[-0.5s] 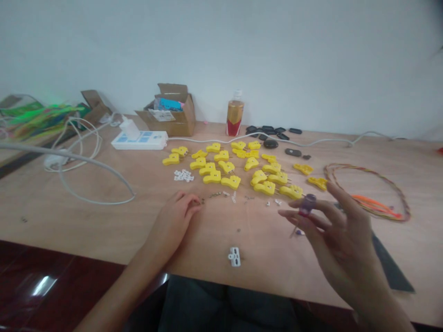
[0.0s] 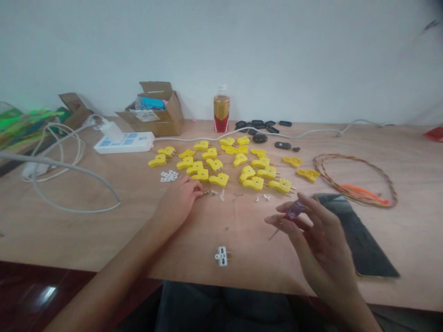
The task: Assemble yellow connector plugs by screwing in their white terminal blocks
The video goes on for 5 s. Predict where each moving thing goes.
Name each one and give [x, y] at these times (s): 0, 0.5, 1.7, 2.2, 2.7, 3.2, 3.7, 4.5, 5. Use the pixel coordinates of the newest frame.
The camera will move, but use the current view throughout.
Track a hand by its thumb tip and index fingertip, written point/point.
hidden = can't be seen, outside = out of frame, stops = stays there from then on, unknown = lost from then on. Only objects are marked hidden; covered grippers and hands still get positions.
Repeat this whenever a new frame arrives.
screwdriver with purple and red handle: [289, 216] [300, 237] [266, 244] [248, 238] [237, 237] [224, 247] [222, 250] [225, 243] [225, 246]
left hand: [200, 190]/[202, 194] [228, 230]/[227, 232] [230, 271]/[224, 236] [228, 265]/[227, 240] [228, 266]/[226, 241] [225, 262]/[226, 244] [224, 260]/[227, 245] [224, 263]/[227, 242] [222, 262]/[227, 241]
right hand: [287, 225]/[300, 198] [294, 239]/[340, 226] [259, 247]/[294, 239] [246, 244]/[263, 228] [236, 247]/[237, 225] [229, 253]/[217, 249] [223, 254]/[218, 259] [223, 252]/[232, 252] [220, 255]/[229, 255]

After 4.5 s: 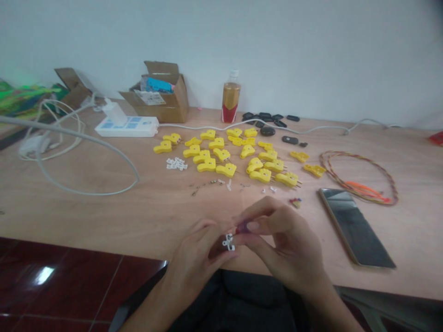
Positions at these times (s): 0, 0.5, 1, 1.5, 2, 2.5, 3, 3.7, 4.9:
white terminal block: [229, 242] [227, 240] [228, 242] [229, 242] [228, 241] [229, 242] [228, 242] [228, 241] [282, 222]
screwdriver with purple and red handle: [240, 228] [240, 230] [237, 234] [238, 230] [240, 235] [237, 235] [239, 237] [237, 232] [268, 231]
left hand: [231, 248]/[235, 229] [229, 247]/[235, 228] [228, 246]/[234, 233] [231, 248]/[234, 231] [232, 249]/[234, 230] [232, 247]/[235, 231] [230, 248]/[234, 232] [226, 248]/[232, 236] [248, 197]/[252, 193]
right hand: [238, 236]/[251, 235] [235, 238]/[248, 238] [237, 244]/[242, 238] [238, 241]/[242, 235] [240, 244]/[252, 245] [237, 248]/[243, 242] [240, 244]/[247, 249] [243, 245]/[243, 241] [286, 227]/[276, 217]

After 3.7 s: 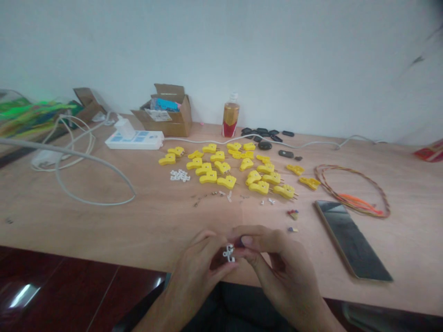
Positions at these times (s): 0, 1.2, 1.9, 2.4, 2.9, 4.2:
white terminal block: [229, 253] [281, 233] [337, 245] [252, 268] [250, 265] [238, 247]
screwdriver with purple and red handle: [238, 243] [268, 244] [268, 244] [268, 244] [268, 244] [295, 202]
yellow plug half shell: [309, 183] [309, 183] [316, 184] [239, 266] [240, 265] [229, 252]
left hand: [227, 260]/[234, 247] [248, 209]/[251, 205] [307, 193]/[323, 180] [233, 268]/[249, 252] [234, 269]/[249, 257] [234, 253]/[239, 243]
right hand: [244, 255]/[244, 249] [284, 239]/[275, 228] [338, 254]/[331, 240] [261, 279]/[249, 266] [256, 275]/[247, 270] [293, 205]/[296, 183]

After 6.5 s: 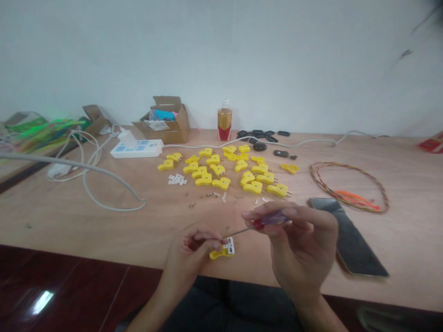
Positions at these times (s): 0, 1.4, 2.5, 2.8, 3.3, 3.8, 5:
screwdriver with purple and red handle: [259, 224] [257, 229] [270, 244] [262, 246] [253, 248] [251, 259] [238, 251]
left hand: [221, 239]/[217, 242] [226, 244]/[219, 238] [237, 262]/[227, 230] [231, 250]/[232, 231] [233, 251]/[232, 233] [231, 249]/[231, 233] [229, 249]/[232, 235]
right hand: [265, 221]/[286, 215] [272, 228]/[290, 220] [275, 250]/[307, 247] [269, 251]/[288, 247] [261, 254]/[271, 249] [252, 267]/[265, 265] [241, 257]/[244, 263]

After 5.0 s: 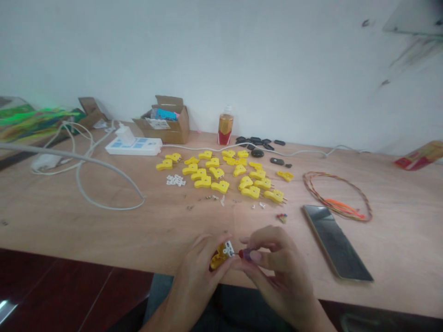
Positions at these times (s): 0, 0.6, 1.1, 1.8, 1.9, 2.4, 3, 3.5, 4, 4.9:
right hand: [244, 261]/[249, 265] [253, 268]/[249, 269] [251, 273]/[261, 275] [250, 270]/[261, 273] [252, 267]/[255, 259] [253, 264]/[252, 269] [255, 268]/[249, 262] [249, 263]/[254, 262] [248, 261]/[261, 266] [248, 269]/[252, 266]

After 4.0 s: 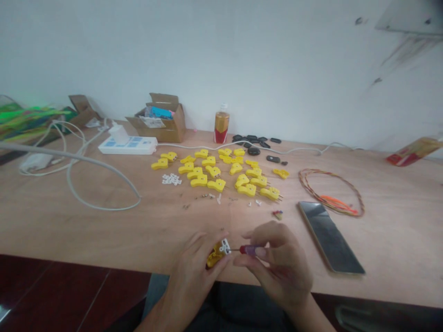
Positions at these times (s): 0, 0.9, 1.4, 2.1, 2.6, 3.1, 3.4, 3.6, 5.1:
screwdriver with purple and red handle: [244, 249] [242, 254] [239, 247] [247, 230] [243, 229] [250, 241] [248, 235] [267, 233] [253, 198]
yellow plug half shell: [215, 255] [215, 255] [215, 253] [216, 250] [213, 247] [217, 244] stops
left hand: [228, 251]/[228, 235] [224, 248]/[228, 236] [224, 251]/[229, 238] [221, 249]/[227, 237] [198, 255]/[206, 230] [190, 232]/[195, 221] [193, 200]/[202, 197] [220, 196]/[227, 200] [210, 216]/[209, 213]
right hand: [243, 258]/[256, 262] [243, 266]/[246, 263] [250, 257]/[251, 253] [250, 231]/[240, 223] [227, 248]/[217, 245] [244, 238]/[235, 225] [249, 234]/[240, 230] [263, 230]/[252, 218] [259, 201]/[258, 194]

